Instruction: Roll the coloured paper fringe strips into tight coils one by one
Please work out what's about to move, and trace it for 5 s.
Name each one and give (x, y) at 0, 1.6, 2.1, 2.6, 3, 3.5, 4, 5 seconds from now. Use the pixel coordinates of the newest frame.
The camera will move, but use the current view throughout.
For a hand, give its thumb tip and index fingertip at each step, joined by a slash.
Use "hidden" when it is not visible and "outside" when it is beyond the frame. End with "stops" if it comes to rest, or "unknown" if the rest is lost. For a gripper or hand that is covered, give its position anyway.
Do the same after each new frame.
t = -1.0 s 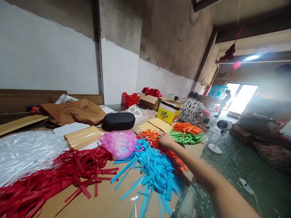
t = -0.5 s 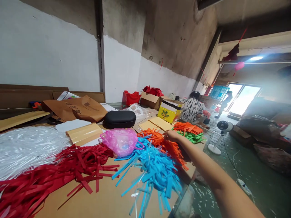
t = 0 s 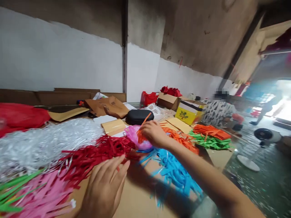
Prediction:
orange paper fringe strip: (141, 131) (112, 196) (106, 216) outside outside (115, 213) (112, 214) (115, 206)
left hand: (121, 175)/(128, 164) (109, 211)/(118, 210) unknown
right hand: (143, 131)/(141, 132) (134, 202)/(134, 186) outside (123, 206)/(124, 208) (123, 205)/(122, 207) (128, 208)/(128, 211) (122, 209)/(123, 210) (127, 194)/(123, 194)

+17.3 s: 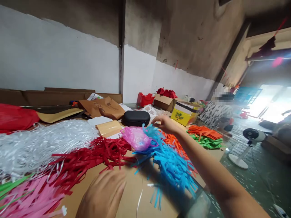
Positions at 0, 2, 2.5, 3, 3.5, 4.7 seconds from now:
blue paper fringe strip: (154, 138) (105, 217) (107, 217) (108, 210) (104, 211) (104, 208)
left hand: (120, 174)/(124, 168) outside (94, 215)/outside outside outside (89, 217)/outside
right hand: (152, 125)/(151, 126) (120, 207)/(126, 208) (116, 203)/(120, 204) (121, 206)/(123, 205) (116, 202)/(120, 201) (115, 200)/(117, 201)

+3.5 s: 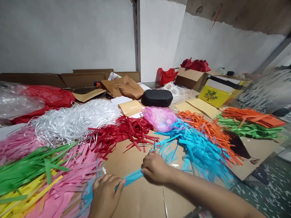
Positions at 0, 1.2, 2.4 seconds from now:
left hand: (123, 181)/(123, 188) (122, 182)/(125, 183) (121, 179)/(127, 181)
right hand: (142, 173)/(145, 172) (141, 172)/(143, 173) (138, 171)/(139, 172)

